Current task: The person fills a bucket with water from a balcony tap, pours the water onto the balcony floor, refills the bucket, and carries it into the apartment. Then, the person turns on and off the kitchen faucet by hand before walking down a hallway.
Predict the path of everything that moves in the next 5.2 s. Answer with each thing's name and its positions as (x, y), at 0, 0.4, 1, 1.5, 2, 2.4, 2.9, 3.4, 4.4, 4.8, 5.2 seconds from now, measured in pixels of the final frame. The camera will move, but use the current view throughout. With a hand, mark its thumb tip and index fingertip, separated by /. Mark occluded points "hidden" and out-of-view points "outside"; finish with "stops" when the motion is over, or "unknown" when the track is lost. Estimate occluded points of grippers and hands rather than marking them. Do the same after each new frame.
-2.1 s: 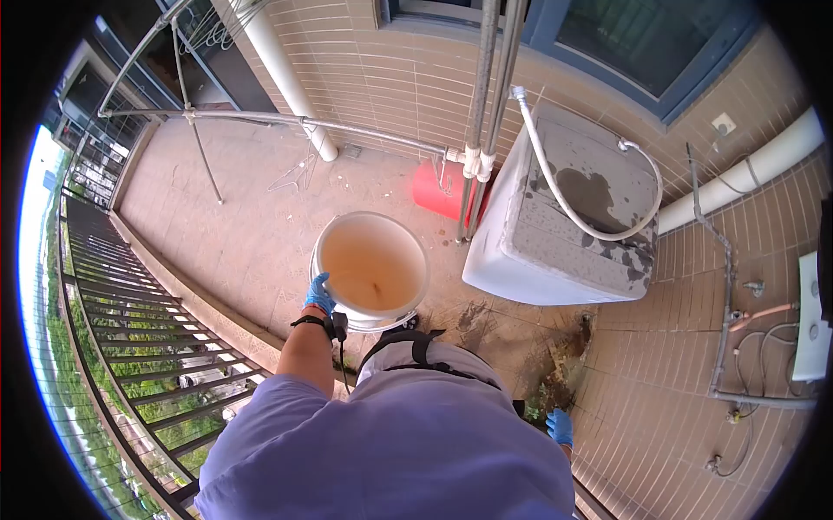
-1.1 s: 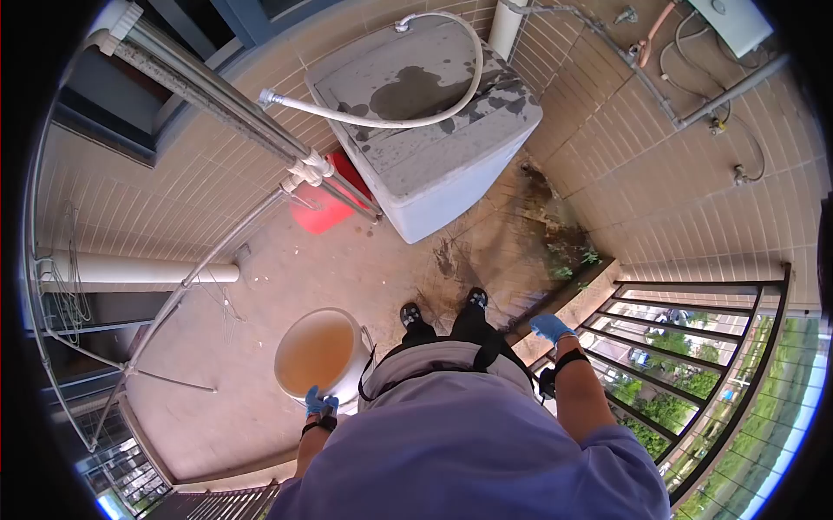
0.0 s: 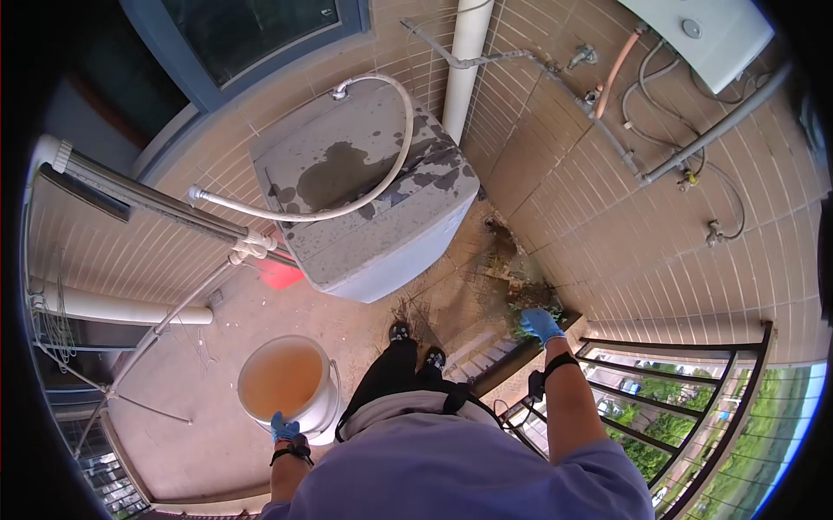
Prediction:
white plastic bucket: (288, 386) (298, 381) (324, 375) (338, 363) (344, 361) (384, 356) (438, 363) (511, 323) (523, 145) (516, 134) (518, 133)
left hand: (278, 407)/(284, 408) (284, 401)/(293, 403) (310, 412)/(314, 406) (319, 392)/(321, 386) (311, 395)/(314, 390) (323, 391)/(335, 388) (347, 380)/(365, 377) (423, 334)/(433, 328) (346, 341)/(350, 345) (347, 329)/(350, 332) (345, 332)/(348, 335)
right hand: (524, 309)/(521, 314) (556, 150)/(561, 150) (574, 41)/(583, 48) (581, 53)/(582, 51) (432, 346)/(439, 343) (441, 382)/(437, 369) (495, 400)/(489, 382) (549, 375)/(548, 355) (542, 165)/(541, 169) stops

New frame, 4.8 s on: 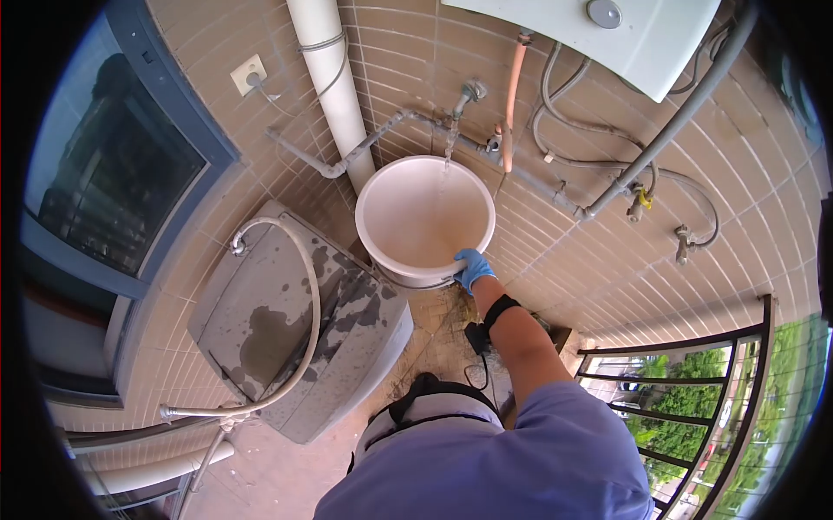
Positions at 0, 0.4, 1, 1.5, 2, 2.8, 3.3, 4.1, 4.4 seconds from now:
white plastic bucket: (426, 221) (427, 220) (436, 227) (439, 228) (439, 222) (468, 220) (439, 208) (418, 196) (420, 195)
left hand: (346, 458)/(350, 458) (345, 461)/(350, 460) (349, 473)/(353, 471) (351, 476)/(353, 473) (361, 394)/(370, 384) (411, 247)/(420, 245) (397, 226)/(400, 221) (382, 236)/(385, 229) (383, 240)/(389, 231)
right hand: (457, 250)/(459, 249) (461, 250)/(462, 248) (468, 255)/(471, 251) (472, 256)/(474, 252) (475, 248)/(475, 244) (476, 249)/(481, 252) (474, 249)/(478, 249) (488, 91)/(483, 85) (487, 91)/(482, 84)

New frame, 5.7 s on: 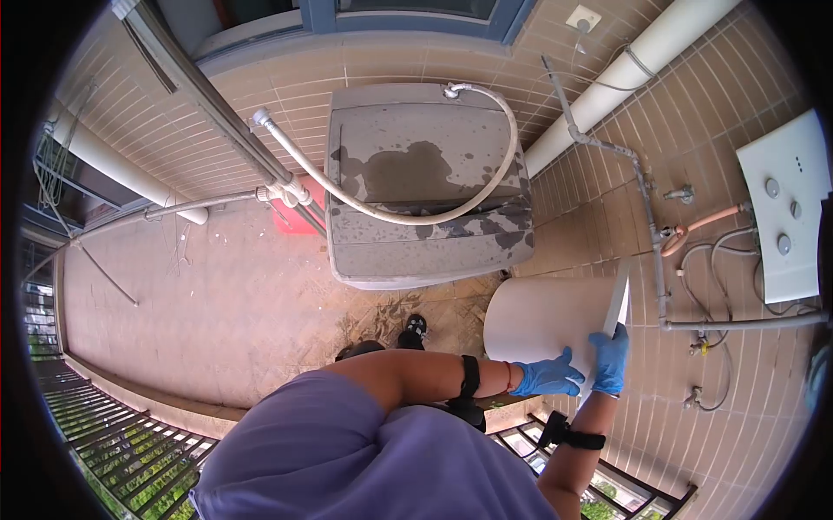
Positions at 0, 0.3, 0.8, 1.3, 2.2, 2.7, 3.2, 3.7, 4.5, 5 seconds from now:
white plastic bucket: (557, 325) (508, 356) (337, 326) (294, 243) (448, 181) (584, 378) (529, 462) (514, 447) (576, 312) (590, 288)
left hand: (565, 384)/(578, 380) (436, 351)/(446, 335) (276, 382)/(289, 351) (208, 340)/(221, 324) (230, 331)/(221, 244) (249, 363)/(249, 345) (236, 336)/(234, 313) (295, 335)/(297, 309) (394, 316)/(386, 298) (390, 319)/(382, 302)
right hand: (598, 333)/(603, 319) (578, 366)/(586, 348) (499, 361)/(529, 293) (477, 111)/(477, 90) (648, 229)/(644, 206) (624, 444)/(633, 433) (563, 496)/(573, 491) (561, 483)/(569, 477) (595, 317)/(590, 326) (611, 299)/(604, 308)

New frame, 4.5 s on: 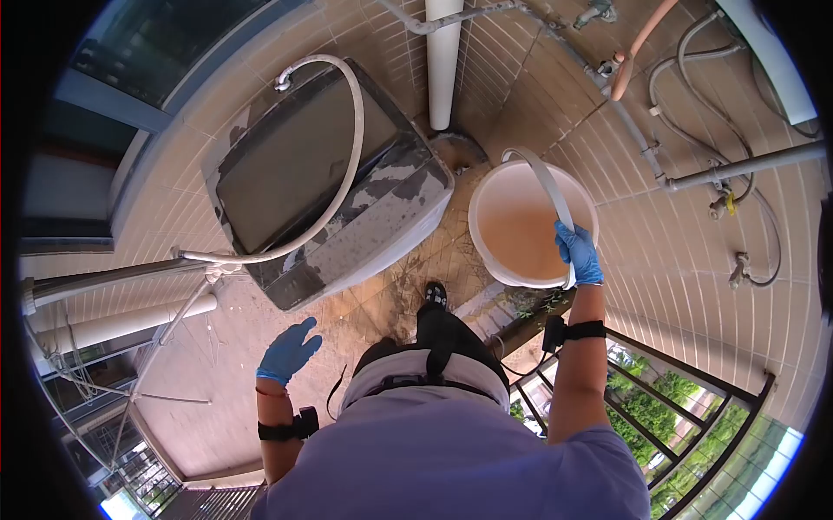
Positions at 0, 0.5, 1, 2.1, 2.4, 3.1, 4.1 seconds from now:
white plastic bucket: (531, 225) (538, 187) (543, 267) (477, 348) (485, 326) (523, 159) (518, 69)
left hand: (318, 338)/(311, 320) (320, 340)/(313, 324) (313, 373)/(314, 369) unknown
right hand: (558, 221)/(559, 233) (571, 188)/(569, 202) (564, 259)/(565, 269) (524, 335)/(530, 345) (543, 315)/(549, 326) (555, 162)/(559, 170) (599, 7)/(608, 5)

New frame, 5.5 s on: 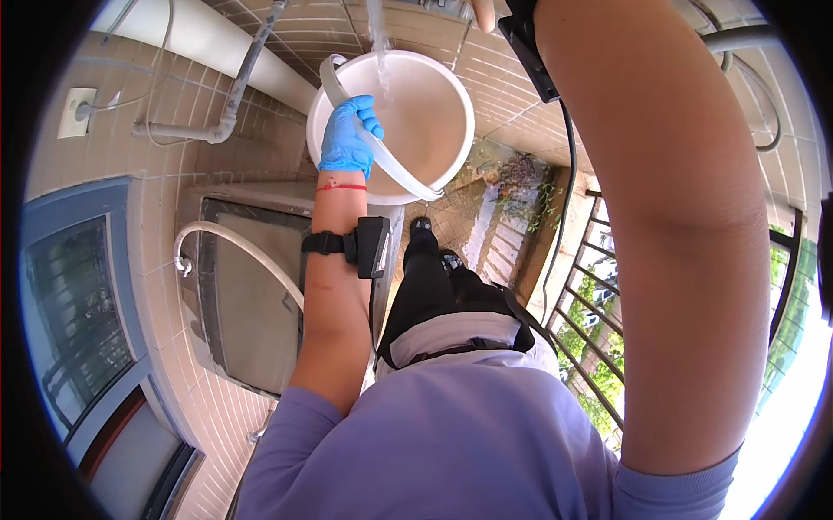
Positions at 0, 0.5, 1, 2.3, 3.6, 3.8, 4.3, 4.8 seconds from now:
white plastic bucket: hidden hidden (418, 139) (516, 347) (485, 386) (485, 390) (484, 370) (489, 406)

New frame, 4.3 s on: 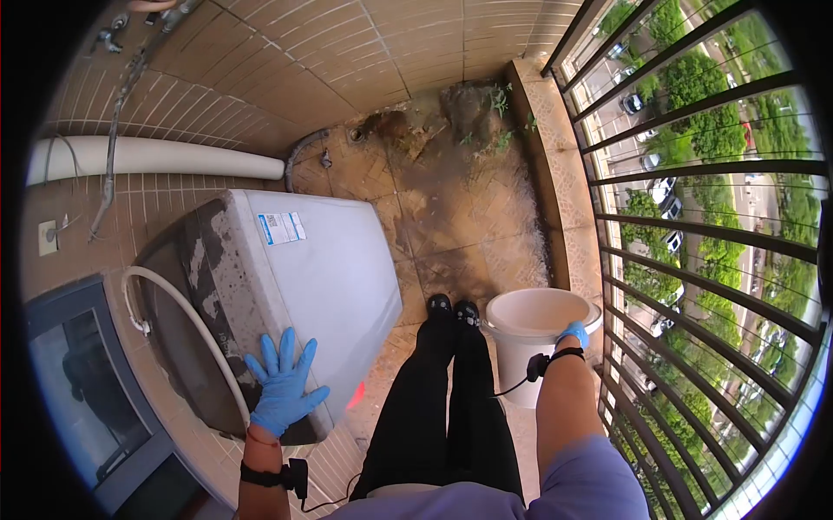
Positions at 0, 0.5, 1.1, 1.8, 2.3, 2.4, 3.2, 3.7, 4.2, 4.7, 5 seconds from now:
white plastic bucket: (540, 338) (561, 383) (567, 358) (575, 370) (570, 386) (572, 373) (581, 373) (554, 465) outside outside outside
right hand: (574, 321)/(570, 325) (592, 354)/(588, 358) (600, 380)/(596, 374) (603, 384)/(598, 377) (597, 403)/(586, 397) (596, 391)/(587, 385) (595, 409)/(587, 406) (546, 497)/(539, 493) outside outside outside

